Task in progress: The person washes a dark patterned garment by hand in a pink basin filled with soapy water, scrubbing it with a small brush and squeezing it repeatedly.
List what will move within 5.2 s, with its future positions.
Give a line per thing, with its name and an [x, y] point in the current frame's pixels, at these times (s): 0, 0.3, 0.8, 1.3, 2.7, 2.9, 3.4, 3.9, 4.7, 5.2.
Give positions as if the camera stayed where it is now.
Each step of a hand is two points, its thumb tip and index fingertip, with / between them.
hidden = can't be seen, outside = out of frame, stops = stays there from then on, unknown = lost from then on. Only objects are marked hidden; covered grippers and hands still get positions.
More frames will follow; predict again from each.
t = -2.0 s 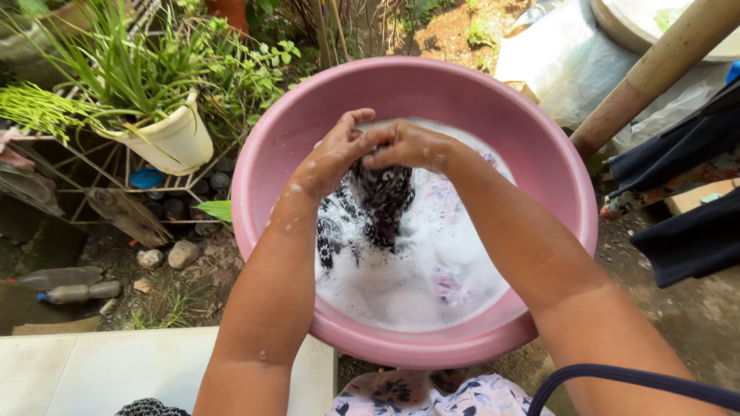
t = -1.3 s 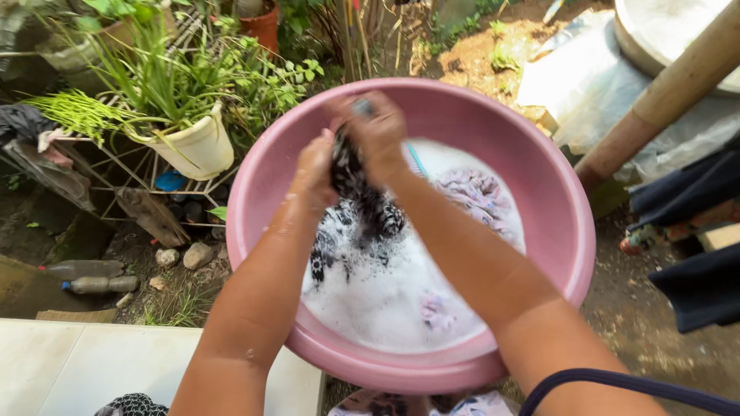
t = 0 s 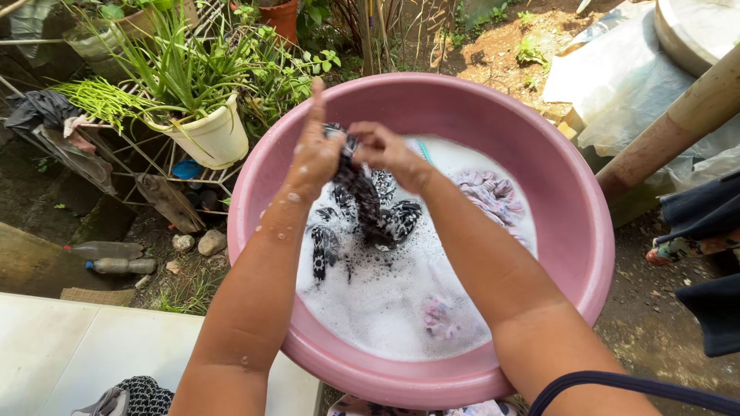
black and white patterned garment: [368, 199] [346, 186] [360, 216] [371, 206] [377, 201] [362, 191] [344, 220] [343, 227] [359, 220] [358, 177]
left hand: [337, 137]/[314, 81] [276, 116]/[241, 80] [334, 141]/[345, 147] [354, 135]/[361, 137] [373, 161]/[333, 134] [337, 130]/[296, 91] [342, 142]/[335, 134] [335, 139]/[346, 138] [346, 137]/[353, 139] [284, 99]/[320, 98]
right hand: [358, 155]/[351, 133] [377, 208]/[385, 202] [327, 137]/[324, 144] [346, 135]/[345, 132] [367, 139]/[364, 125] [361, 199]/[358, 187] [305, 155]/[319, 155] [330, 148]/[336, 148] [347, 132]/[358, 148] [386, 122]/[393, 136]

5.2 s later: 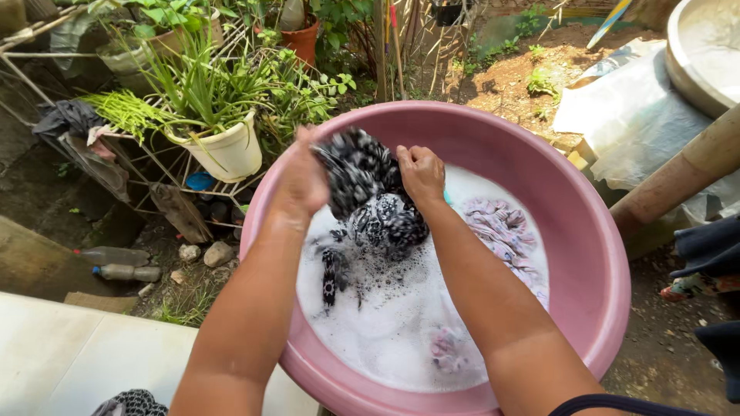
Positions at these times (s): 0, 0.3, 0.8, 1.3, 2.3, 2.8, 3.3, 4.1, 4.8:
black and white patterned garment: [370, 199] [369, 217] [359, 244] [350, 245] [378, 221] [390, 211] [349, 245] [376, 214] [361, 209]
left hand: [304, 122]/[338, 122] [358, 157]/[326, 109] [363, 168]/[363, 159] [352, 164]/[357, 166] [371, 174]/[351, 124] [349, 156]/[356, 144] [350, 165]/[361, 159] [359, 154]/[350, 141] [318, 140]/[319, 137]
right hand: [400, 147]/[406, 161] [359, 195]/[354, 185] [352, 156]/[352, 162] [327, 181]/[330, 182] [366, 157]/[367, 150] [333, 165]/[330, 169] [322, 178]/[331, 183] [374, 150]/[388, 164] [347, 165]/[352, 154]

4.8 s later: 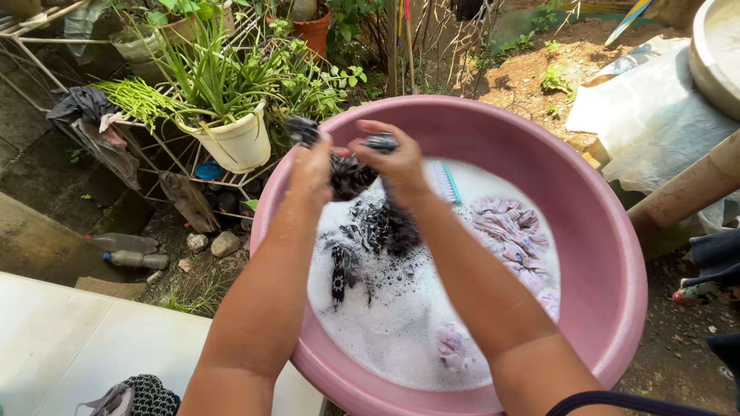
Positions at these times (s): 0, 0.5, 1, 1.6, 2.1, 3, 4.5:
black and white patterned garment: [368, 202] [375, 219] [377, 195] [396, 192] [389, 200] [375, 242] [395, 216]
left hand: [326, 131]/[328, 128] [374, 157]/[381, 163] [346, 124]/[347, 115] [350, 148]/[334, 128] [382, 130]/[384, 105] [381, 159]/[393, 150] [374, 210]/[379, 205]
right hand: [355, 157]/[360, 146] [363, 146]/[374, 154] [400, 170]/[400, 185] [436, 125]/[425, 129] [406, 172]/[399, 163] [357, 172]/[357, 176] [403, 216]/[409, 211]

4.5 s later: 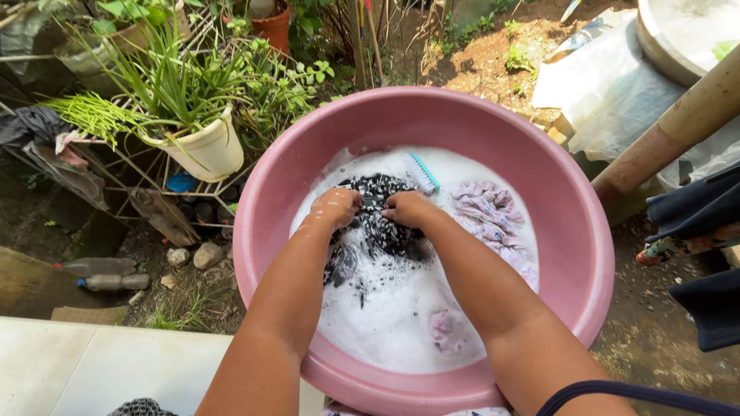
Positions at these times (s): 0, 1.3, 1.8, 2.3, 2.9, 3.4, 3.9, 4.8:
black and white patterned garment: [376, 214] [356, 239] [355, 232] [364, 208] [360, 179] [361, 184] [381, 225] [379, 221]
left hand: [355, 210]/[358, 204] [351, 153]/[367, 155] [355, 151]/[361, 144] [356, 145]/[346, 114] [298, 119]/[296, 97] [288, 123]/[287, 105] [373, 168]/[374, 169] [348, 195]/[342, 188]
right hand: [384, 212]/[389, 206] [337, 153]/[344, 164] [349, 158]/[350, 164] [357, 148]/[361, 154] [422, 128]/[413, 126] [388, 169]/[383, 161] [366, 138]/[377, 154] [390, 186]/[397, 198]

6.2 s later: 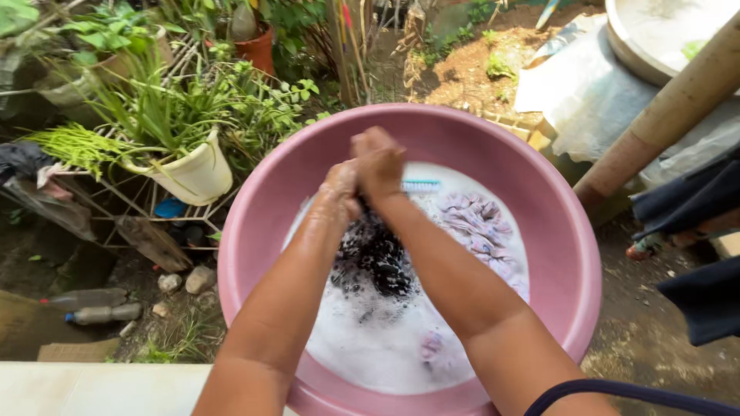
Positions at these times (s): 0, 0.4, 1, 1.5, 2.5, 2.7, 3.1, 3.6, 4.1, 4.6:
black and white patterned garment: [372, 248] [369, 235] [354, 208] [365, 244] [343, 205] [373, 222] [356, 245] [358, 207] [367, 154] [380, 183]
left hand: [374, 164]/[369, 161] [368, 184]/[371, 174] [304, 149]/[313, 148] [350, 170]/[361, 177] [302, 153]/[303, 138] [297, 187]/[314, 184] [345, 164]/[361, 168] [321, 166]/[294, 138] [364, 180]/[345, 124] [315, 167]/[317, 147]
right hand: [353, 143]/[356, 161] [373, 125]/[378, 139] [343, 167]/[337, 155] [324, 156]/[341, 173] [363, 159]/[346, 157] [305, 188]/[313, 183] [314, 181]/[318, 179] [379, 142]/[376, 154] [396, 22]/[407, 20] [458, 89]/[475, 84]

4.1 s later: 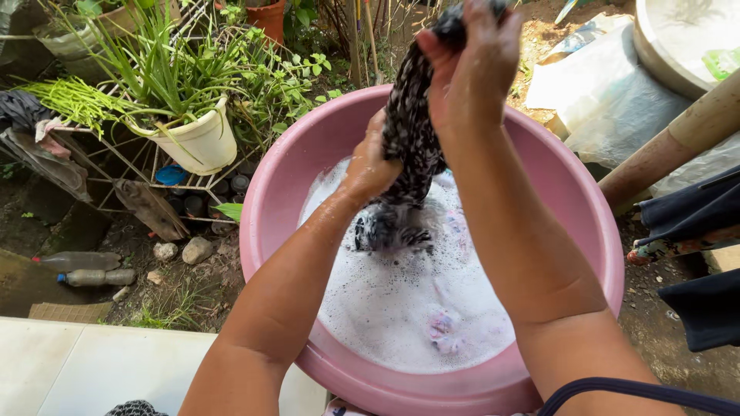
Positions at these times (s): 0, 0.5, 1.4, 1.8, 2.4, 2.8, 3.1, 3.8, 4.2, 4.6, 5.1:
black and white patterned garment: [413, 133] [412, 167] [405, 185] [414, 173] [428, 161] [436, 159] [420, 172] [407, 182] [387, 213] [393, 226] [390, 233]
left hand: [400, 161]/[389, 101] [348, 142]/[351, 123] [337, 182]/[334, 160] [334, 134]/[338, 120] [384, 117]/[363, 67] [398, 126]/[389, 106] [339, 157]/[323, 132] [399, 116]/[359, 59] [383, 122]/[381, 134] [397, 148]/[389, 152] [395, 153]/[393, 152]
right hand: outside [505, 79]/[522, 76] [464, 148]/[471, 141] [488, 118]/[493, 121] [519, 90]/[518, 90] [520, 80]/[521, 79] [506, 84]/[508, 79] [422, 177]/[403, 142] [364, 157]/[366, 137] [383, 145]/[394, 151] [373, 158]/[378, 157]

